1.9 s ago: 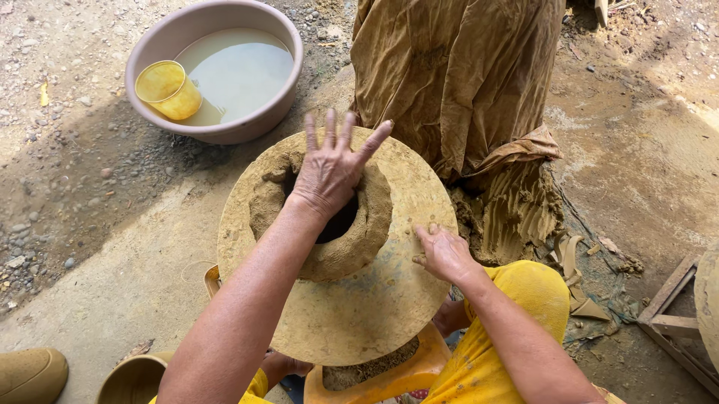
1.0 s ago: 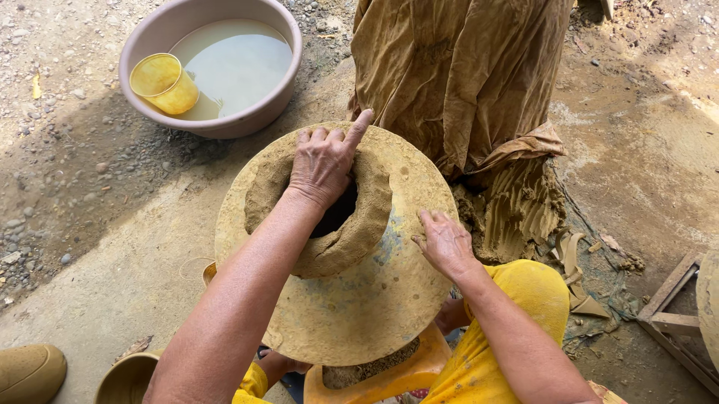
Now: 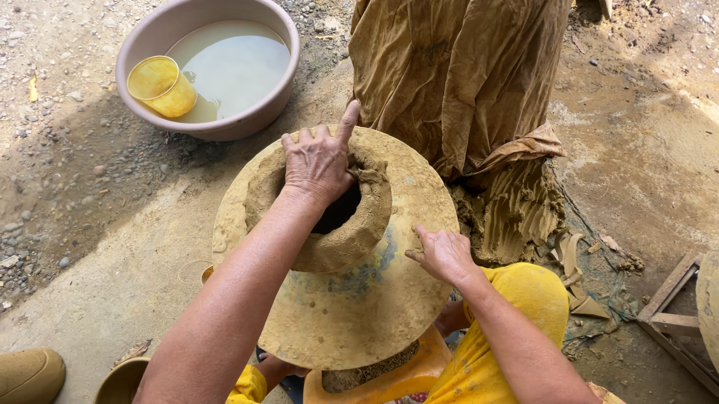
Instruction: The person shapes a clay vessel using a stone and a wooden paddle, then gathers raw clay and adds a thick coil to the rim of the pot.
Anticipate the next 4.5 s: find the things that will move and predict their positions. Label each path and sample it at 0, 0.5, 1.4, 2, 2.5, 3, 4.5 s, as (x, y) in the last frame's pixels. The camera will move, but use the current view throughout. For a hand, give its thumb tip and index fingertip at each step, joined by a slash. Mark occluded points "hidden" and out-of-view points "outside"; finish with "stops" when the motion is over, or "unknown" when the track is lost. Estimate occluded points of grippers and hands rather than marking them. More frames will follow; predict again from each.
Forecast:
left hand: (342, 173)/(351, 103) (343, 159)/(369, 101) (349, 161)/(371, 105) (351, 169)/(370, 103) (353, 149)/(386, 101) (359, 147)/(382, 108) (338, 167)/(355, 110)

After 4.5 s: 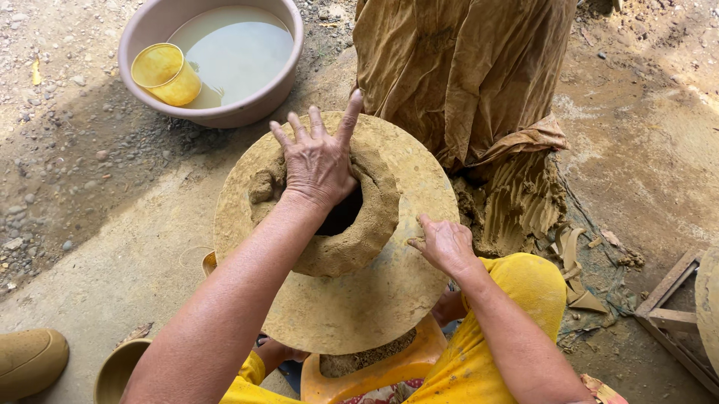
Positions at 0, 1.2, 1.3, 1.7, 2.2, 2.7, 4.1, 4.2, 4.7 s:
clay pot with thick coiled rim: (325, 205) (315, 203) (314, 202) (323, 205) (329, 201) (338, 189) (320, 188) (318, 190) (332, 195)
left hand: (341, 154)/(360, 96) (299, 134)/(321, 88) (296, 132)/(313, 85) (259, 160)/(211, 101) (249, 266)/(221, 279) (350, 328)/(337, 335) (379, 363)/(371, 359) (339, 331)/(338, 327) (232, 276)/(217, 275)
right hand: (410, 242)/(424, 223) (406, 258)/(411, 218) (405, 256)/(410, 217) (407, 197)/(407, 179) (395, 172)/(396, 164) (400, 164)/(402, 157) (389, 188)/(392, 178) (389, 193)/(393, 182) (405, 255)/(408, 249)

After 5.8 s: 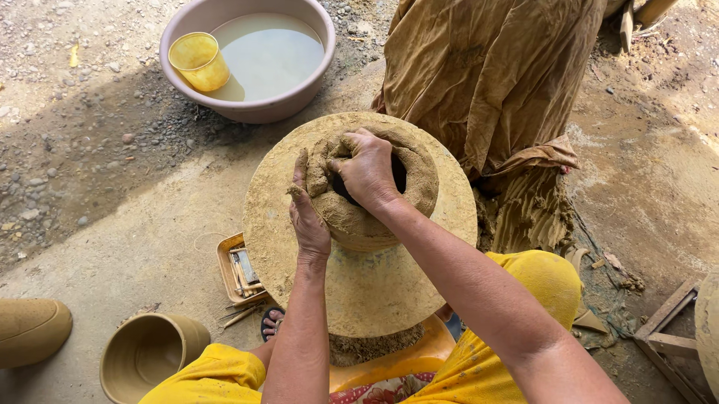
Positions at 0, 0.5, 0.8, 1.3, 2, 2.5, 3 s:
left hand: (305, 191)/(299, 164) (302, 206)/(300, 178) (290, 219)/(297, 192) (292, 217)/(309, 188) (296, 221)/(312, 192) (296, 221)/(309, 194) (325, 195)/(317, 153)
right hand: (329, 161)/(332, 145) (362, 197)/(364, 189) (346, 160)/(345, 148) (317, 197)/(321, 190) (364, 191)/(362, 178) (314, 217)/(306, 205) (491, 252)/(503, 208)

